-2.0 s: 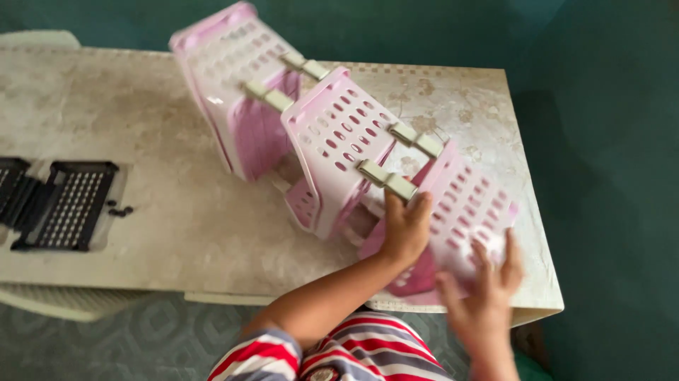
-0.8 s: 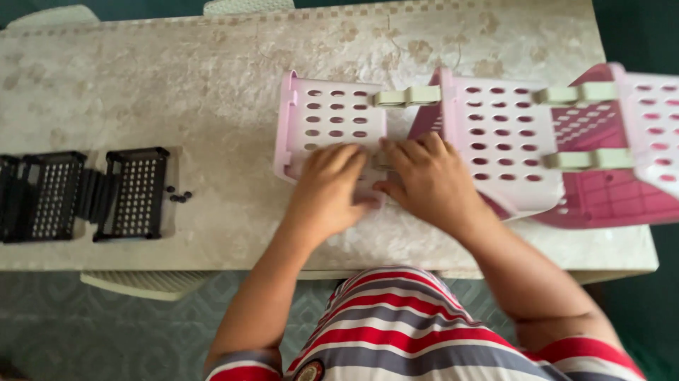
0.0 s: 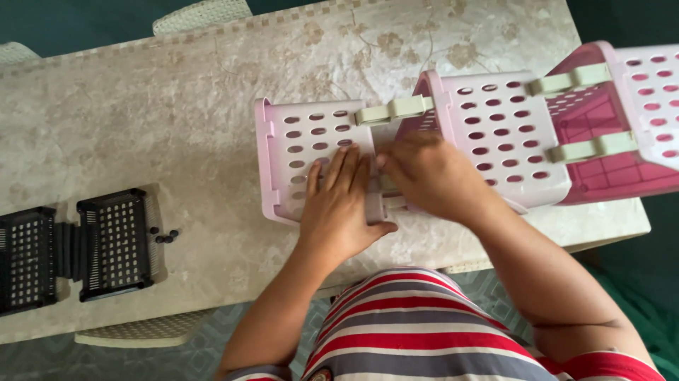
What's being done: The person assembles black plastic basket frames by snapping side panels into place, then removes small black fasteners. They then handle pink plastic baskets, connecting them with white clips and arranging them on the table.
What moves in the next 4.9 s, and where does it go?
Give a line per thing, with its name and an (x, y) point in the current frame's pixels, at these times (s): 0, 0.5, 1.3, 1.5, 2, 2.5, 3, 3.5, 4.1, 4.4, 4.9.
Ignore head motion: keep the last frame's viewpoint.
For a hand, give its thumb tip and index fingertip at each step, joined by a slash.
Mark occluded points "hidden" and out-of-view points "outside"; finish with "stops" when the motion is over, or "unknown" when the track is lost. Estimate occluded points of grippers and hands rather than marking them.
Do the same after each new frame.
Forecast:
pink plastic basket: (316, 159) (327, 170) (326, 175) (327, 175) (333, 156) (315, 160) (309, 165) (222, 209) (219, 204) (199, 216) (184, 226)
white plastic clip: (401, 179) (419, 176) stops
white plastic clip: (395, 110) (361, 110) (413, 112) stops
left hand: (389, 230)/(365, 159) (367, 156)/(340, 104) (371, 160)/(344, 102) (372, 155)/(347, 94) (375, 215)/(368, 186) (383, 230)/(369, 215) (363, 241)/(356, 234) (300, 245)/(293, 240) (296, 260)/(291, 249) (270, 277)/(265, 272) (276, 278)/(266, 267)
right hand: (386, 162)/(389, 157) (347, 123)/(378, 115) (390, 66)/(396, 74) (407, 71)/(410, 72) (414, 233)/(408, 230) (377, 201)/(368, 189) (377, 215)/(373, 195) (323, 238)/(317, 210) (299, 208)/(297, 191) (282, 213)/(281, 203) (310, 224)/(310, 211)

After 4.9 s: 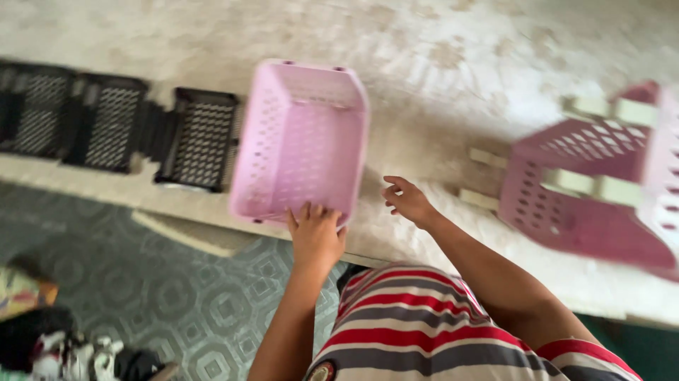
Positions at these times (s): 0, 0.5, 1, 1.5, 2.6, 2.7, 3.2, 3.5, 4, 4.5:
pink plastic basket: (302, 145) (328, 169) stops
pink plastic basket: (599, 180) (599, 180) (628, 181) (640, 186) outside outside outside outside outside outside
white plastic clip: (592, 186) (592, 186) (619, 208) (628, 214) (405, 185) (382, 178) (381, 177) (424, 199) stops
white plastic clip: (610, 110) (610, 110) (610, 110) (610, 110) (610, 110) (610, 110) (610, 110) (610, 110) (603, 144) (611, 135)
left hand: (345, 229)/(339, 215) (491, 224)/(490, 201) (600, 220)/(626, 193) (603, 220)/(619, 198) (400, 194)/(387, 185) (383, 188)/(369, 181) (382, 189)/(370, 173) (476, 192)/(466, 150) (602, 163)/(622, 130) (592, 147)/(610, 120)
right hand: (384, 192)/(386, 179) (524, 265)/(524, 247) (634, 240)/(676, 202) (625, 241)/(666, 206) (630, 241)/outside (617, 250)/outside (589, 266)/(609, 250) (631, 242)/(672, 211) (613, 236)/(650, 212) (615, 166)/(641, 128)

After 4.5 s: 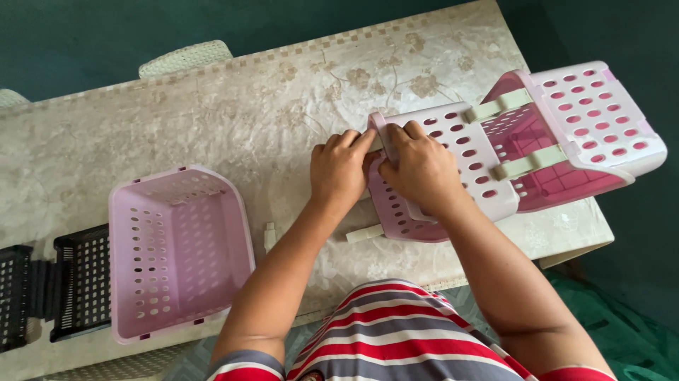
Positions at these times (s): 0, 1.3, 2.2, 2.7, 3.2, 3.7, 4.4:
pink plastic basket: (446, 169) (409, 179) (450, 181) (421, 178) (421, 183) (421, 189) (427, 147)
pink plastic basket: (578, 132) (578, 132) (591, 146) (544, 148) (543, 165) (539, 165) (557, 128)
white plastic clip: (371, 142) (274, 224) (279, 239) stops
white plastic clip: (343, 195) (343, 195) (334, 157) (328, 134) (342, 128) (337, 140) (349, 142)
white plastic clip: (364, 233) (364, 233) (373, 239) (335, 168) (343, 148) (339, 157) (334, 99)
left hand: (372, 153)/(371, 130) (284, 233)/(271, 228) (421, 155)/(425, 138) (418, 236)/(425, 227) (411, 269)/(415, 267) (389, 256)/(402, 237) (405, 204)/(409, 183)
right hand: (385, 163)/(388, 130) (344, 269)/(326, 251) (433, 209)/(431, 194) (433, 258)/(438, 237) (398, 227)/(413, 191) (391, 238)/(397, 203) (382, 240)/(395, 220)

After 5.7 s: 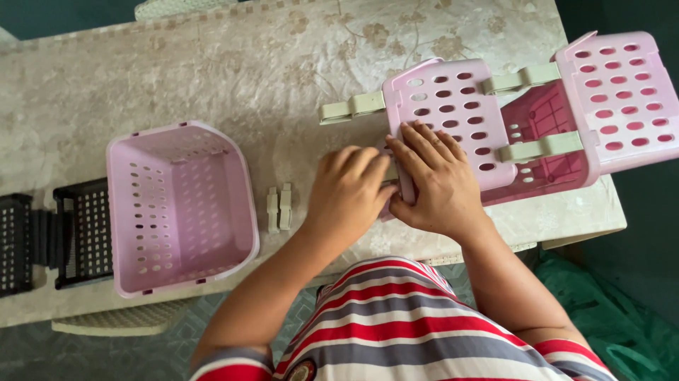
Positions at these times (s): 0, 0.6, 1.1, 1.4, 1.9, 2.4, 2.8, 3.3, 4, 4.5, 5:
pink plastic basket: (448, 127) (451, 126) (455, 123) (451, 126) (432, 128) (421, 134) (436, 133) (433, 135) (435, 131) stops
white plastic clip: (388, 173) (391, 172) (394, 171) (387, 172) (275, 173) (268, 186) hidden hidden hidden hidden hidden
white plastic clip: (352, 107) (352, 107) (352, 107) (352, 107) (352, 107) (352, 107) (352, 107) (368, 104) (367, 105) (283, 151) (298, 188)
left hand: (394, 187)/(387, 157) (392, 183)/(391, 159) (388, 183)/(387, 166) (393, 188)/(379, 163) (280, 182)/(266, 169) (296, 199)/(280, 190) (302, 165)/(282, 150) (378, 119)/(369, 92) (370, 116)/(364, 93) (294, 151)/(284, 145) (305, 190)/(293, 186)
right hand: (397, 192)/(391, 135) (399, 191)/(394, 135) (398, 194)/(395, 134) (397, 195)/(396, 134) (396, 190)/(389, 130) (388, 192)/(383, 135) (395, 200)/(388, 140) (388, 158)/(396, 108) (382, 145)/(373, 76) (382, 140)/(370, 76) (376, 141)/(363, 81)

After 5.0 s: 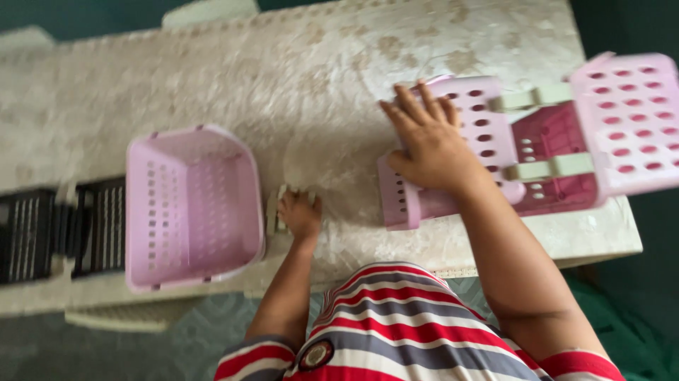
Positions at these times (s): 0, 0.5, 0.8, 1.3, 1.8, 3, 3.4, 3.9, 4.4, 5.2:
pink plastic basket: (454, 148) (457, 157) (473, 159) (445, 165) (435, 153) (453, 156) (441, 174) (443, 178) (446, 178) (443, 169)
pink plastic basket: (617, 129) (630, 138) (627, 135) (616, 141) (607, 142) (623, 140) (623, 144) (624, 146) (633, 148) (626, 135)
white plastic clip: (311, 197) (310, 212) stops
left hand: (318, 199)/(306, 194) (367, 167)/(363, 150) (464, 212)/(472, 181) (503, 222)/(495, 161) (493, 220)/(498, 153) (481, 199)/(486, 137) (474, 156)/(468, 92) (476, 171)/(466, 98) (479, 174)/(469, 102) (480, 161)/(470, 91)
right hand: (393, 157)/(384, 99) (422, 154)/(419, 112) (567, 180)/(569, 159) (495, 191)/(520, 172) (492, 183)/(505, 162) (546, 154)/(557, 130) (476, 124)/(495, 115) (484, 125)/(479, 94) (498, 122)/(481, 96) (494, 192)/(531, 136)

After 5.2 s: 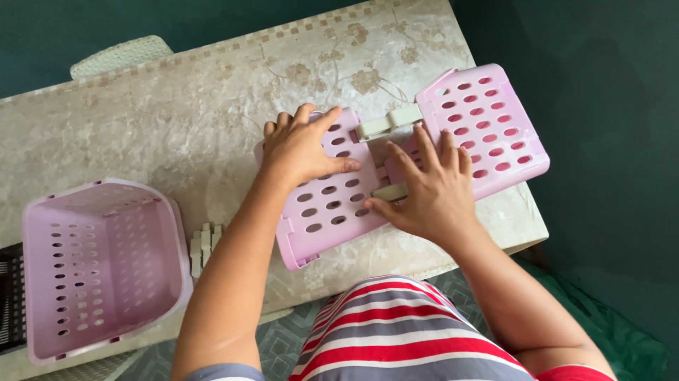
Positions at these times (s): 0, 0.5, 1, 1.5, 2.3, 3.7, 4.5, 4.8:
pink plastic basket: (324, 188) (329, 192) (327, 190) (321, 202) (311, 190) (307, 177) (311, 176) (313, 175)
pink plastic basket: (480, 132) (482, 131) (485, 133) (475, 146) (471, 139) (444, 158) (452, 161) (451, 162)
left hand: (356, 176)/(338, 109) (358, 177)/(340, 111) (357, 174)/(334, 107) (254, 239)/(260, 196) (313, 266)/(307, 261) (283, 246)/(276, 228) (304, 248)/(307, 256) (314, 253)/(311, 250)
right hand: (369, 205)/(391, 147) (378, 198)/(375, 156) (383, 192)/(389, 144) (444, 246)/(442, 238) (408, 249)/(422, 244) (359, 263)/(368, 220) (371, 248)/(375, 204) (372, 251)/(376, 215)

